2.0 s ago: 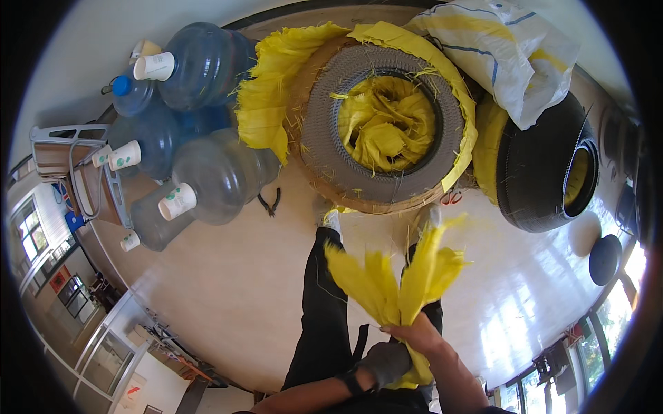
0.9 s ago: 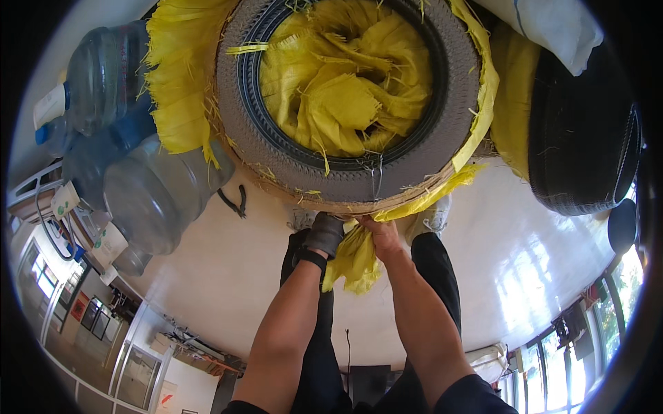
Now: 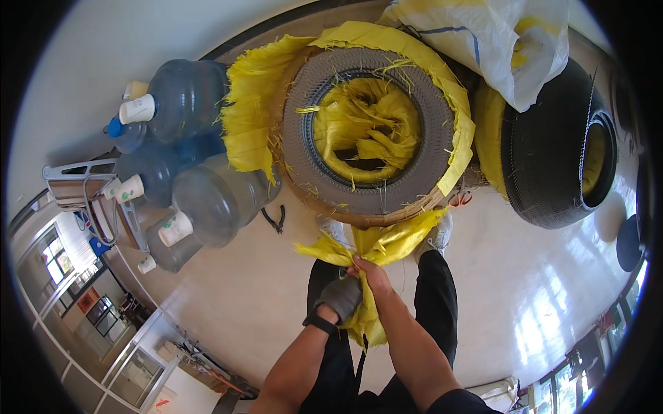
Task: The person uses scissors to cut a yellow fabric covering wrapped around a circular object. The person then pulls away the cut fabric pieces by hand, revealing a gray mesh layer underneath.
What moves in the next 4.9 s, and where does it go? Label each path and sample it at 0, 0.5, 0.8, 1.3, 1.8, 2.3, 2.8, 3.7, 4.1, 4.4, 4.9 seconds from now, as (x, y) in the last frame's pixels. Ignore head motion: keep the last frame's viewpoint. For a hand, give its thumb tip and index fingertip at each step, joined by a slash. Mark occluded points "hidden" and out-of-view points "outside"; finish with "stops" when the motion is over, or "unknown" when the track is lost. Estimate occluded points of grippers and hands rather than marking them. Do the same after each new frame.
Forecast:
bunch of cut yellow fabric pieces: (368, 259) (432, 317) (560, 204) (443, 205) (428, 206) (374, 138) (414, 179) (535, 101) hidden hidden hidden
yellow woven fabric covering: (252, 103) (252, 103) (252, 103) (262, 115) (275, 95) (256, 106) stops
left hand: (360, 284)/(357, 282) (408, 370)/(409, 356) (336, 246)/(337, 244) (277, 135)/(285, 154) (274, 122)/(276, 130) (350, 253)/(368, 159) (424, 192)/(422, 154) (332, 81)/(307, 69) (344, 75)/(319, 61) (338, 84)/(312, 71) (346, 87)/(320, 69)
right hand: (355, 255)/(351, 261) (418, 345)/(416, 329) (533, 249)/(542, 213) (402, 261)/(426, 232) (385, 265)/(391, 244) (383, 260)/(394, 246) (412, 238)/(438, 176) (526, 45)/(529, 42) (503, 34)/(507, 28) (520, 43)/(513, 28) (329, 47)/(331, 36)

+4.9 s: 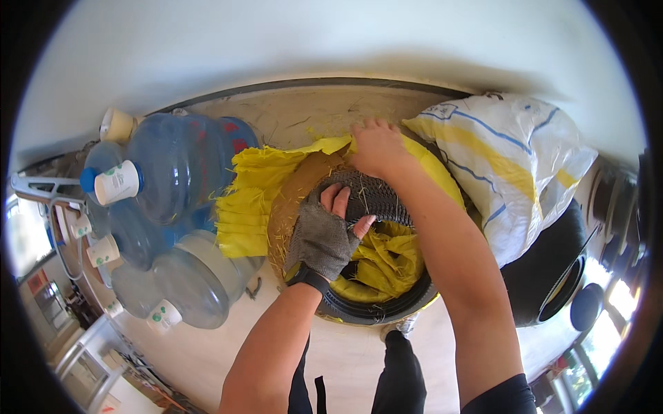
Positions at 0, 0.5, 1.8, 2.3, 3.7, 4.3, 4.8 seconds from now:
yellow woven fabric covering: (254, 195) (254, 196) (247, 189) (254, 184) (309, 129) (321, 113) (316, 118)
brown paper wrapping: (292, 197) (292, 197) (288, 204) (287, 199) (335, 157) (338, 140) (364, 133)
left hand: (369, 219)/(345, 189) (375, 221)/(349, 191) (380, 222)/(354, 192) (331, 214)/(314, 193) (311, 165)/(310, 157) (311, 134)/(298, 136) (340, 140)/(328, 131)
right hand: (357, 152)/(361, 135) (367, 163)/(380, 154) (293, 137)/(300, 128) (330, 133)/(334, 129) (437, 139)/(440, 136) (472, 159)/(472, 153) (459, 146)/(468, 128)

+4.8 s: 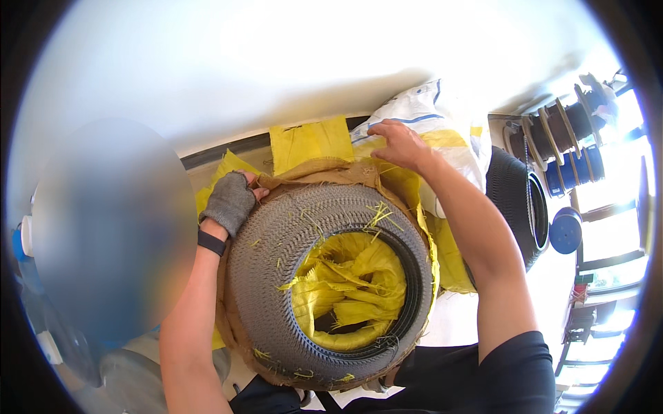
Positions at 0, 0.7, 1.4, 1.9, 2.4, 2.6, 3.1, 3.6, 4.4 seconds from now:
yellow woven fabric covering: (236, 171) (303, 153) stops
brown paper wrapping: (285, 179) (276, 171) (281, 190) (276, 196) (233, 234) (225, 246) (228, 253) (223, 270) (229, 320)
left hand: (264, 191)/(250, 187) (260, 164)/(243, 174) (259, 196)/(249, 199) (254, 203)/(251, 204) (240, 209)/(244, 201) (231, 217)/(235, 209) (225, 226)/(237, 207) (216, 238)/(224, 225) (214, 293)/(216, 298)
right hand: (374, 153)/(376, 137) (363, 169)/(369, 165) (357, 173)/(361, 171) (374, 190)/(372, 186) (388, 187)/(389, 184) (396, 186)/(394, 186) (417, 199)/(417, 200) (417, 199)/(420, 200) (403, 201)/(398, 205)

